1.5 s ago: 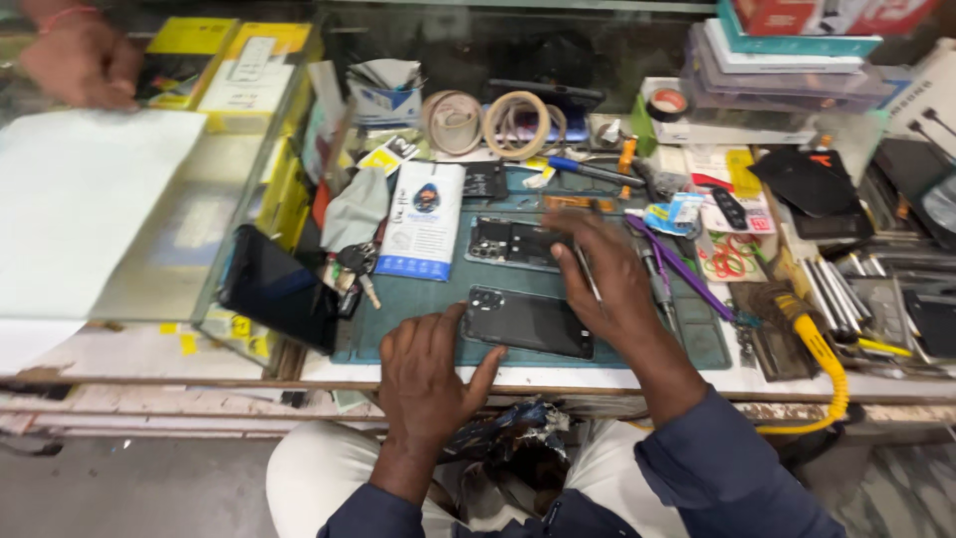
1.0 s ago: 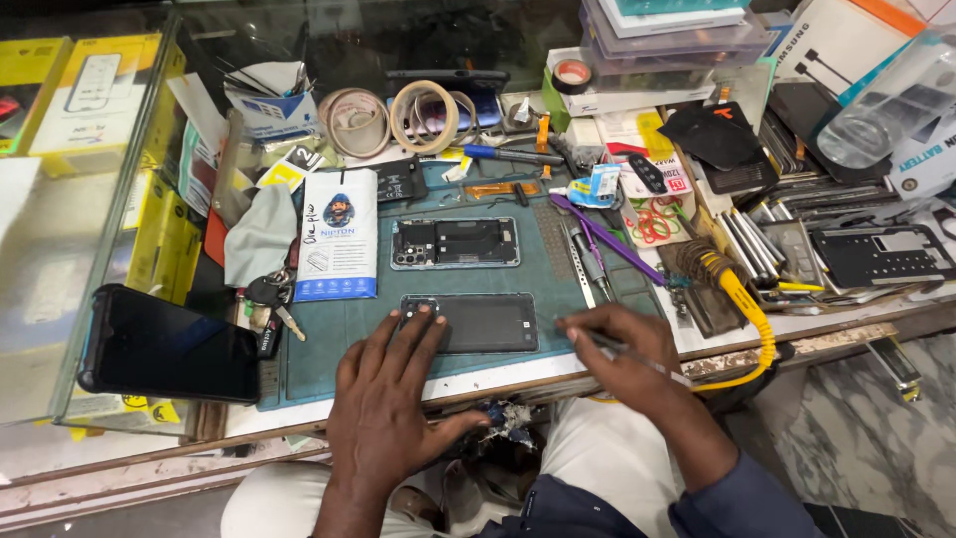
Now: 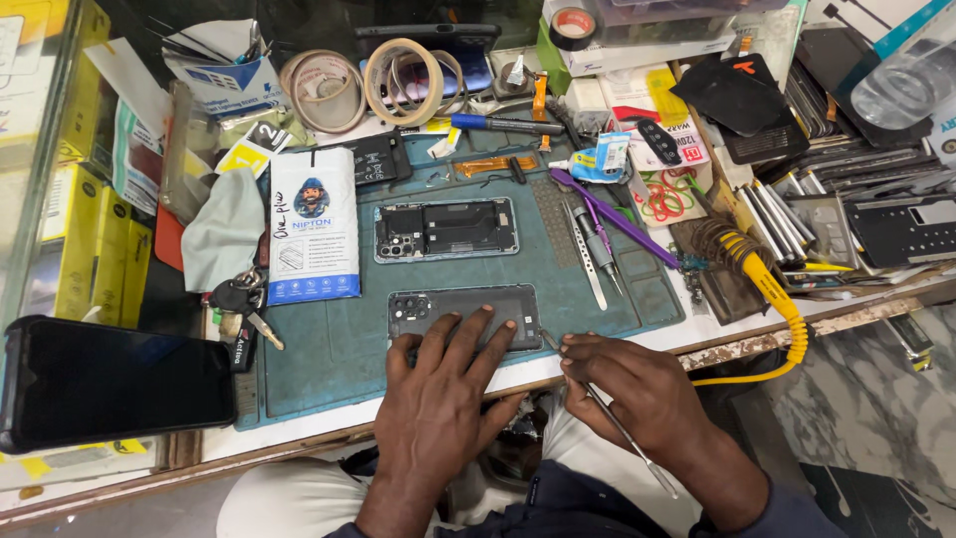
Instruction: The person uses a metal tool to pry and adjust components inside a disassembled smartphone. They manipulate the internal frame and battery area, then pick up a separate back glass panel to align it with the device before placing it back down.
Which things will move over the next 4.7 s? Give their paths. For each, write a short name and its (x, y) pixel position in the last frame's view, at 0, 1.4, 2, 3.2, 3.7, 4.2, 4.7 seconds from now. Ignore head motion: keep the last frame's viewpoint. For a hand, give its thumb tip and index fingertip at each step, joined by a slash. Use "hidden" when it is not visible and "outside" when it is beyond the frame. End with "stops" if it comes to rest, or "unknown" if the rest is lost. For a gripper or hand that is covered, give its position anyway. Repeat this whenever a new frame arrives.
phone back panel, black inside and light blue outside: (463, 317) (463, 317) (463, 317) (463, 317) (463, 317) (471, 323) (491, 296)
thin metal pry tool: (615, 421) (610, 416) (602, 403) (591, 366) (627, 352) (577, 357) (620, 320)
left hand: (518, 400)/(505, 324) (518, 402)/(507, 326) (516, 405)/(505, 328) (522, 408)/(511, 329) (505, 395)/(462, 321) (445, 382)/(379, 339) (418, 340)/(401, 287)
right hand: (566, 384)/(572, 368) (567, 381)/(568, 362) (567, 374)/(568, 356) (557, 328)/(565, 316) (573, 321)/(579, 296) (526, 357)/(546, 320) (560, 304)/(579, 300)

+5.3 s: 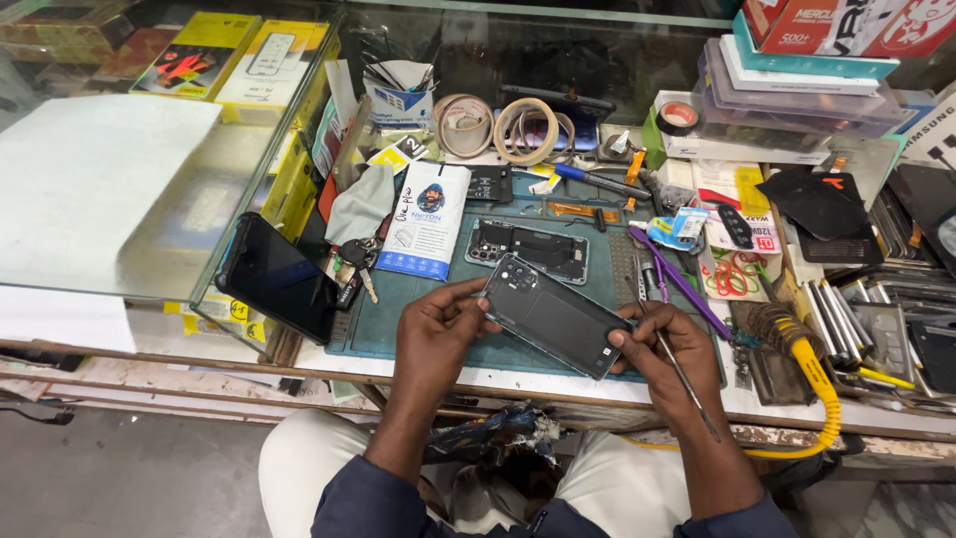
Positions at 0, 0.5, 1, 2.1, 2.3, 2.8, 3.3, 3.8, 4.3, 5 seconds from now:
phone back panel, black inside and light blue outside: (556, 315) (556, 319) (560, 323) (565, 318) (560, 320) (552, 322) (556, 321) (546, 323) (555, 335) (556, 326)
thin metal pry tool: (678, 371) (681, 368) (682, 371) (689, 380) (680, 375) (670, 379) (673, 376) (677, 398) (635, 423) (636, 420)
left hand: (485, 303)/(490, 282) (481, 307)/(490, 288) (478, 303)/(488, 287) (506, 318)/(495, 286) (501, 319)/(492, 284) (492, 319)/(491, 272) (506, 324)/(497, 273) (498, 308)/(485, 255) (507, 296)/(513, 298) (501, 295)/(511, 294)
right hand: (617, 339)/(637, 338) (621, 339)/(640, 339) (626, 355)/(651, 355) (627, 345)/(648, 344) (621, 348)/(642, 347) (613, 347)/(635, 347) (623, 346)/(644, 348) (607, 366)/(629, 349) (582, 385)/(603, 375) (583, 376)/(602, 369)

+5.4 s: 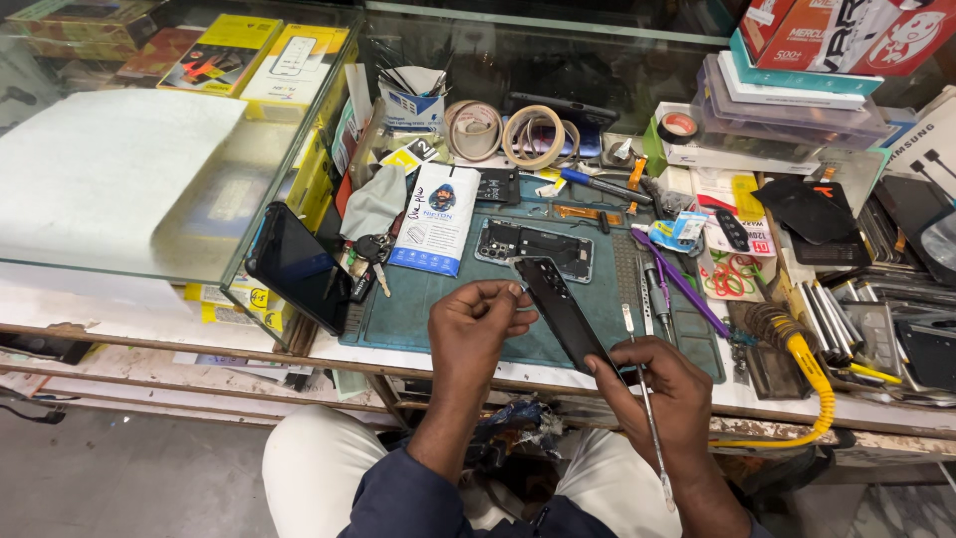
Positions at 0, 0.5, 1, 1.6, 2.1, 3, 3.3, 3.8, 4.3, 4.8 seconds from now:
phone back panel, black inside and light blue outside: (568, 317) (566, 318) (568, 320) (559, 315) (557, 315) (580, 311) (576, 314) (555, 324) (553, 308) (554, 251)
thin metal pry tool: (647, 405) (647, 406) (654, 408) (642, 388) (645, 385) (678, 386) (646, 391) (631, 380) (624, 344) (635, 285)
left hand: (512, 288)/(520, 288) (516, 290)/(519, 283) (517, 292)/(518, 287) (510, 284)/(517, 285) (509, 285)/(511, 289) (506, 293)/(493, 263) (487, 283)/(490, 260) (497, 306)/(494, 260) (485, 280)/(476, 247) (473, 292)/(467, 256)
right hand: (594, 365)/(611, 357) (594, 367)/(609, 359) (595, 370)/(607, 365) (588, 365)/(601, 360) (591, 359)/(605, 352) (622, 340)/(634, 334) (616, 340)/(625, 327) (578, 368)/(601, 339) (571, 355)/(586, 315) (576, 279)/(586, 257)

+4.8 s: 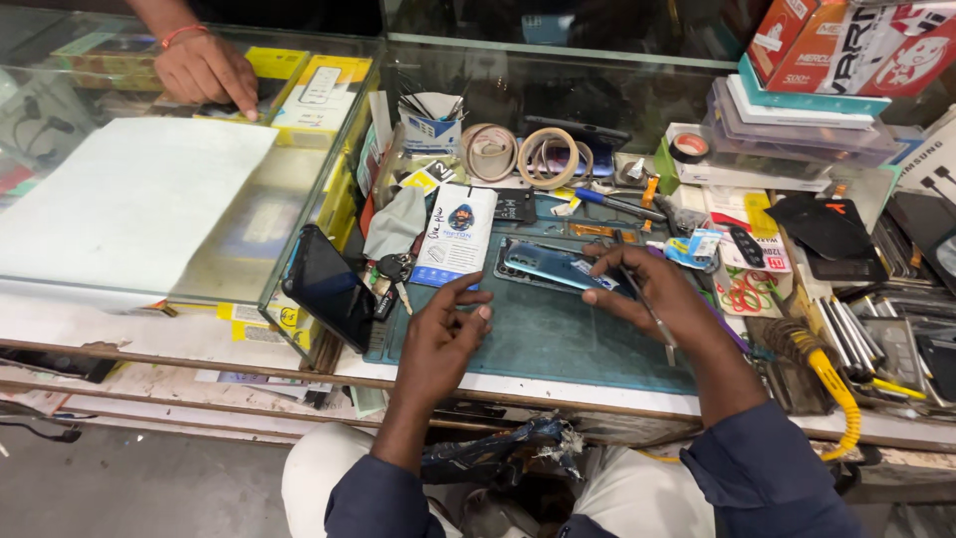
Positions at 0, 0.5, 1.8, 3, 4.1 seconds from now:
phone back panel, black inside and light blue outside: (565, 271) (540, 321) (533, 334) (541, 329) (550, 263)
opened smartphone body: (550, 273) (550, 273) (550, 273) (547, 266) (624, 269)
thin metal pry tool: (645, 303) (635, 322) (664, 365) (602, 292) (696, 315)
left hand: (485, 312)/(479, 276) (490, 317)/(481, 287) (505, 323)/(481, 299) (542, 359)/(489, 283) (552, 292)/(502, 233)
right hand: (587, 298)/(595, 276) (578, 306)/(569, 321) (621, 309)/(614, 296) (561, 303)/(575, 266) (632, 314)/(673, 286)

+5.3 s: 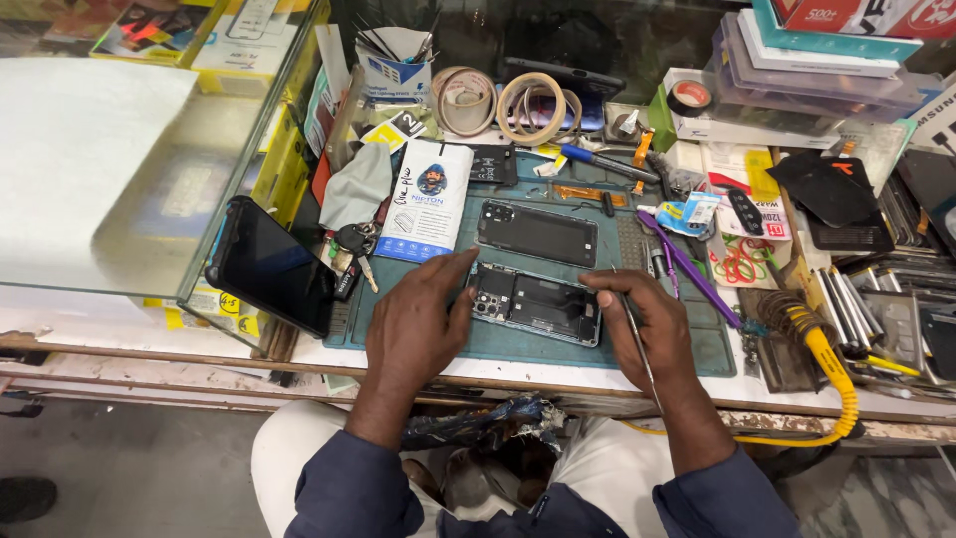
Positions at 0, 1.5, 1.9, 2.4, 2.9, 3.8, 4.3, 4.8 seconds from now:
thin metal pry tool: (639, 347) (638, 340) (636, 342) (633, 344) (624, 345) (627, 344) (615, 342) (609, 341)
left hand: (469, 292)/(472, 247) (496, 335)/(473, 247) stops
right hand: (604, 293)/(592, 280) (577, 343)/(569, 332) (571, 345)/(562, 331) (571, 345)/(562, 331) (562, 349)/(554, 331) (563, 346)/(552, 331) (554, 346)/(546, 328) (555, 348)/(542, 328)

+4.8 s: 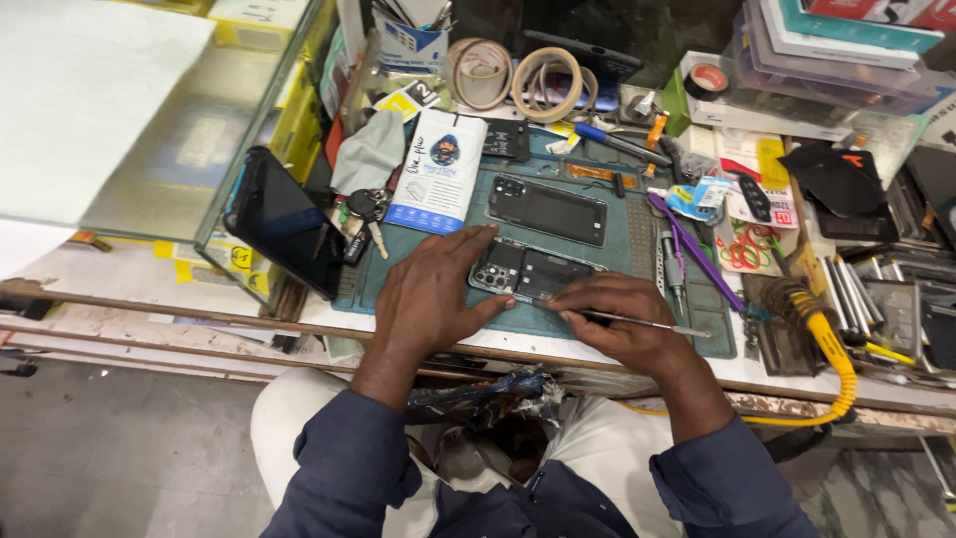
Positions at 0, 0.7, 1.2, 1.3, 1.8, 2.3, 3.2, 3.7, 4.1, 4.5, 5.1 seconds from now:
thin metal pry tool: (620, 317) (611, 312) (615, 313) (605, 312) (612, 311) (599, 317) (582, 307) (565, 307) (572, 297) stops
left hand: (508, 306)/(488, 225) (506, 305)/(488, 224) (495, 297)/(491, 222) (492, 299)/(493, 224) (488, 299)/(492, 225) (467, 289)/(491, 224) (453, 277)/(485, 226) stops
right hand: (565, 322)/(553, 302) (557, 318)/(545, 298) (558, 318)/(548, 303) (551, 317)/(541, 299) (553, 315)/(543, 299) (545, 319)/(532, 301) (523, 313)/(511, 295) (513, 313)/(498, 292) stops

